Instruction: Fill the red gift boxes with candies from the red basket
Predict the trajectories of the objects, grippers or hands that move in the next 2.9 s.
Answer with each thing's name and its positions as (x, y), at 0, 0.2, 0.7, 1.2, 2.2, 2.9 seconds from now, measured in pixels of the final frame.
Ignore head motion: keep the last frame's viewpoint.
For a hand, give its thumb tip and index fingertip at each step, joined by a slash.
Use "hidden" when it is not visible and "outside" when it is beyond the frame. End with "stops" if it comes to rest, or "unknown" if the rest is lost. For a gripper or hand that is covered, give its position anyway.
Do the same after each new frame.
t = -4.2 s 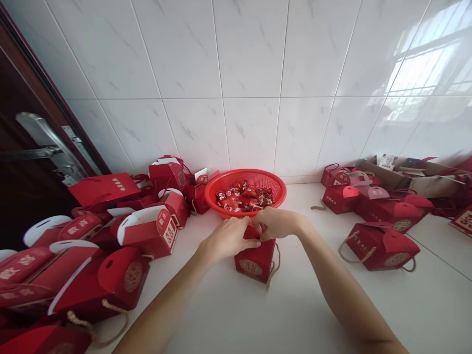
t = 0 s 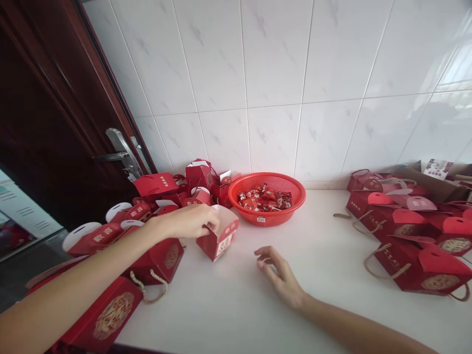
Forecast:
red gift box with white interior: (219, 233) (261, 248) (274, 247) (263, 255) (259, 253) (259, 253)
left hand: (207, 229)/(208, 240) (236, 240)/(239, 254) (259, 258)/(258, 259) (254, 266)/(263, 233) (267, 211)/(267, 206) (268, 177)/(267, 184)
right hand: (260, 261)/(257, 258) (279, 239)/(272, 236) (292, 225)/(285, 232) (288, 233)/(284, 240) (279, 234)/(282, 248) (273, 184)/(278, 189)

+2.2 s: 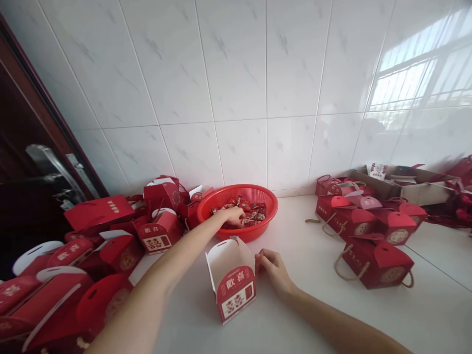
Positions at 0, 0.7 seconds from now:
left hand: (242, 228)/(241, 223) (239, 193)/(240, 199)
right hand: (254, 253)/(258, 269) (244, 200)/(250, 204)

